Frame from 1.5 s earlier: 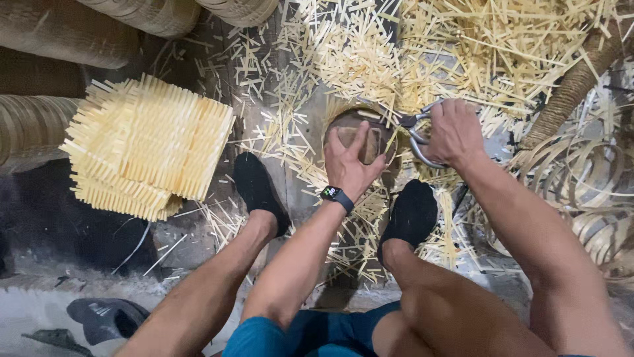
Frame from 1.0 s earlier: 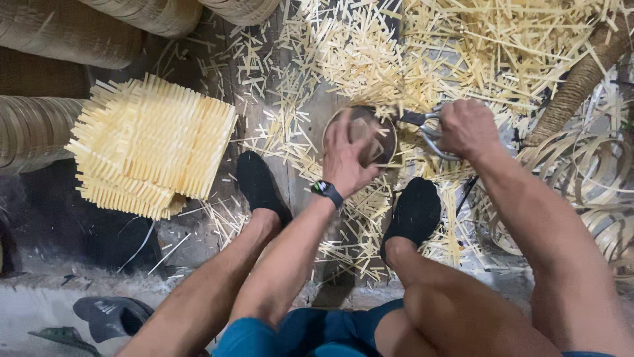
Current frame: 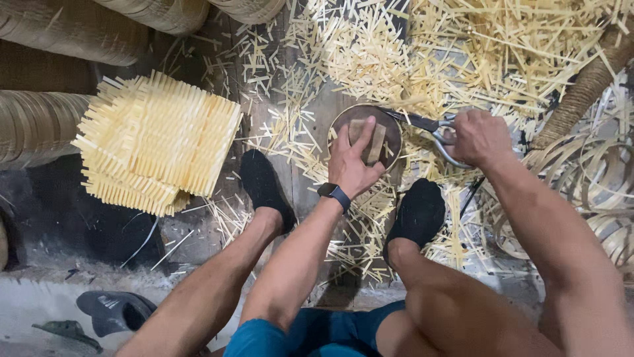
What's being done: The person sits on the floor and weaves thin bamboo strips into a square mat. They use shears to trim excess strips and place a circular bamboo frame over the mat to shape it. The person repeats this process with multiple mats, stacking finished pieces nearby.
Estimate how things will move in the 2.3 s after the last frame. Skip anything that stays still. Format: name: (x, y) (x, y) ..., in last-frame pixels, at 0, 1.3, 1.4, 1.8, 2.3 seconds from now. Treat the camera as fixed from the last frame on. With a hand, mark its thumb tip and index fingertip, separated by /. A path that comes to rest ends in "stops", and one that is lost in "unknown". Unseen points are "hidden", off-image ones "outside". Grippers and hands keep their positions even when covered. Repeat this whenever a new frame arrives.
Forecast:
large metal shears: (430, 125) (485, 100) stops
round wooden mold with block handle: (366, 139) (382, 151) (380, 150) (380, 149) (379, 136)
round woven bamboo tray: (366, 139) (380, 152) (379, 150) (379, 149) (378, 138)
left hand: (380, 166)/(375, 116) (351, 127)/(347, 126) (345, 145)/(341, 149) (345, 148)/(345, 149) (359, 158)/(360, 166)
right hand: (440, 136)/(464, 128) (408, 151)/(410, 150) (410, 157)/(410, 158) (410, 156)/(411, 158) (405, 155)/(405, 154)

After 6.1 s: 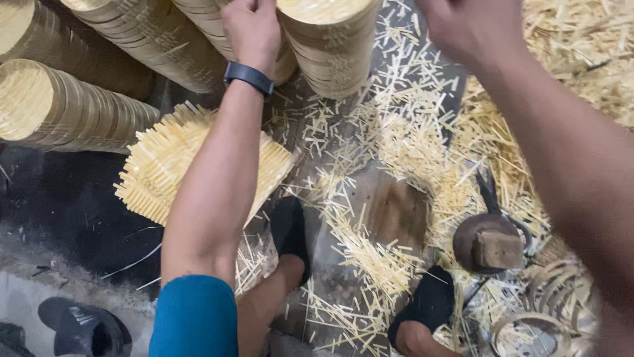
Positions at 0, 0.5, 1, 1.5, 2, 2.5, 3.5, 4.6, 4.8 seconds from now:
round wooden mold with block handle: (487, 244) (487, 244) (487, 244) (486, 239) (389, 211) (382, 205) hidden hidden hidden
round woven bamboo tray: (325, 5) (337, 15) (330, 13) hidden hidden hidden hidden hidden hidden
woven bamboo mat: (243, 169) (243, 169) (243, 169) (243, 169) (243, 169) (230, 159) (386, 219) stops
thin bamboo ring: hidden hidden hidden hidden hidden hidden hidden outside (615, 315)
left hand: outside/(265, 12) outside/(267, 15) (266, 25)/(261, 31) (387, 215)/(381, 205) (358, 195)/(356, 189) (252, 193)/(234, 167) (349, 223)/(334, 206) (327, 191)/(311, 175) (346, 190)/(336, 175)

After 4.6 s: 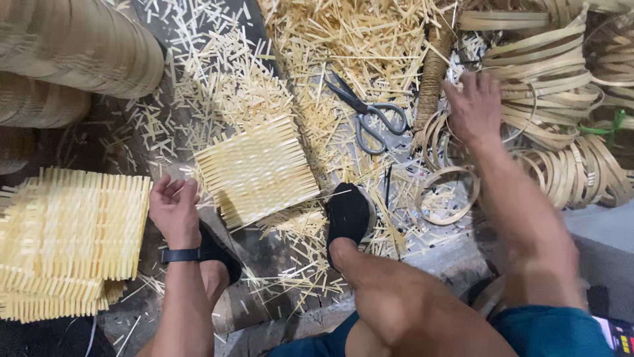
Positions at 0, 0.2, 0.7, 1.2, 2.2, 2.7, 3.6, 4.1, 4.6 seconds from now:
woven bamboo mat: (258, 171) (258, 171) (258, 171) (258, 171) (258, 171) (258, 171) (258, 171) (265, 159) (257, 172)
thin bamboo ring: (503, 109) (472, 134) (325, 239) (235, 189) (260, 170) (264, 170) (267, 175) (266, 166) (260, 171)
left hand: (191, 182)/(169, 177) (196, 172)/(179, 164) (221, 147)/(259, 193) (149, 172)/(176, 177) (225, 182)/(219, 175) (229, 181)/(223, 177) (234, 182)/(227, 176) (244, 143)/(243, 136) (240, 135)/(243, 133)
right hand: (460, 105)/(453, 96) (445, 107)/(439, 106) (265, 208)/(261, 198) (268, 123)/(263, 145) (289, 154)/(291, 144) (293, 154)/(296, 147) (290, 164)/(293, 145) (261, 218)/(247, 184) (250, 139)/(246, 131)

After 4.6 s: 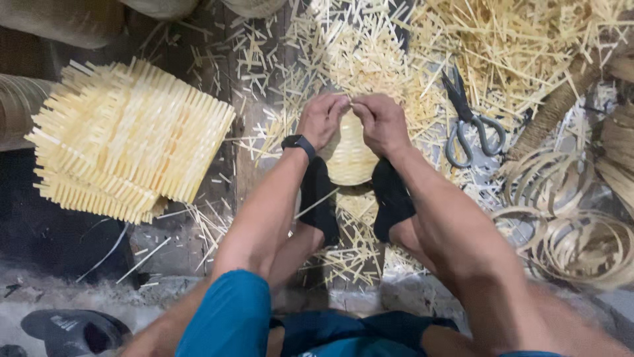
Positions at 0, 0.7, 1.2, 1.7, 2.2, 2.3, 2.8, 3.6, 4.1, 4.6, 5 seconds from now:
large metal shears: (467, 117) (467, 117) (457, 116) (459, 164) (424, 138) (423, 134) (420, 131) (423, 132) (425, 129) (415, 128) (416, 126)
round wooden mold with block handle: hidden (357, 161) (349, 142) (372, 138) (369, 141) (370, 140) (378, 141) (376, 145) (372, 143) (368, 142) (373, 142)
woven bamboo mat: (351, 144) (370, 163) (384, 157) (411, 138) (393, 138) (397, 138) (407, 138) (410, 140) (404, 137) (403, 131) (409, 133)
thin bamboo ring: (351, 144) (359, 139) (351, 140) (372, 136) (368, 139) (370, 138) (379, 139) (376, 143) (372, 142) (368, 140) (373, 140)
left hand: (344, 101)/(345, 99) (353, 130)/(352, 109) (358, 170)/(325, 128) (378, 157)/(376, 112) (370, 165)/(361, 120) (370, 168)/(367, 119) (382, 169)/(382, 121) (366, 171)/(388, 127) (380, 167)/(367, 113) (382, 160)/(351, 118) (375, 167)/(369, 123)
right hand: (359, 109)/(358, 99) (498, 117)/(506, 125) (451, 152)/(475, 133) (444, 166)/(462, 162) (430, 148)/(445, 141) (427, 149)/(448, 139) (434, 144)/(451, 134) (432, 141)/(450, 139) (436, 137)/(452, 131) (424, 140)/(447, 129) (426, 138)/(448, 128)

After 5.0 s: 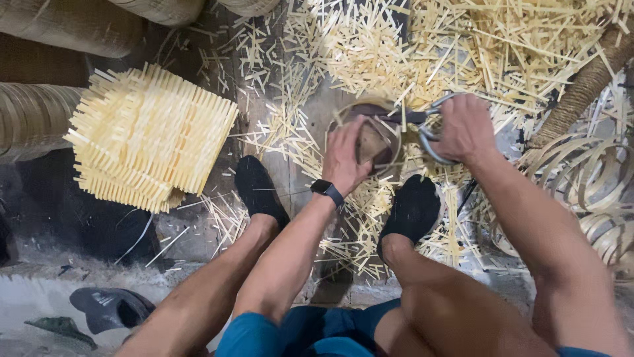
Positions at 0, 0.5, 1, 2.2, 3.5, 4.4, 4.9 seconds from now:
large metal shears: (420, 118) (416, 120) (428, 119) (485, 95) stops
round wooden mold with block handle: (366, 138) (366, 141) (365, 140) (373, 145) (384, 150) (466, 145) (461, 140)
woven bamboo mat: (366, 134) (365, 140) (364, 141) (370, 146) (372, 130) (357, 107) hidden
thin bamboo ring: (366, 136) (365, 140) (364, 141) (370, 146) (372, 130) (357, 107) hidden
left hand: (369, 163)/(359, 118) (355, 165)/(379, 124) (374, 174)/(389, 136) (338, 139)/(333, 141) (360, 144)/(356, 126) (337, 146)/(348, 133) unknown
right hand: (432, 130)/(457, 119) (432, 132)/(454, 122) (437, 135)/(457, 129) (449, 122)/(465, 103) (381, 155)/(399, 136) (457, 146)/(494, 126) (454, 144)/(494, 121)

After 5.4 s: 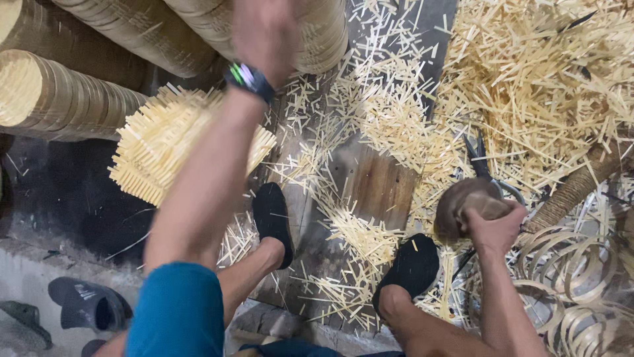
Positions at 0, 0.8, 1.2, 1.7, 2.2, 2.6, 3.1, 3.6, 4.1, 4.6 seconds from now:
round wooden mold with block handle: (470, 209) (377, 190) (377, 190) (377, 190) (377, 190) (377, 190) (377, 190) (377, 190) (367, 196) hidden
woven bamboo mat: (220, 149) (220, 149) (220, 149) (220, 149) (220, 149) (217, 147) (261, 159) (253, 89) (243, 127) (373, 193)
woven bamboo mat: hidden hidden hidden hidden hidden hidden hidden (290, 119) (306, 128) (306, 128)
bunch of bamboo offcuts: (396, 117) (396, 117) (430, 123) (439, 132) (416, 137) (416, 137) (416, 139) (449, 164) stops
left hand: (309, 39)/(307, 21) (340, 101)/(309, 85) (477, 114)/(450, 90) (446, 81)/(410, 57) (317, 123)/(295, 101) (243, 176)/(230, 153) (222, 153)/(230, 135) (252, 158)/(240, 129) (262, 204)/(263, 179) (339, 203)/(322, 185)
right hand: (464, 210)/(496, 199) (428, 220)/(419, 225) (437, 241)/(429, 243) (434, 262)/(427, 260) (419, 219)/(420, 213) (398, 235)/(401, 230) (384, 150)/(383, 129) (451, 178)/(454, 166) (394, 203)/(392, 203) (403, 203)/(408, 201)

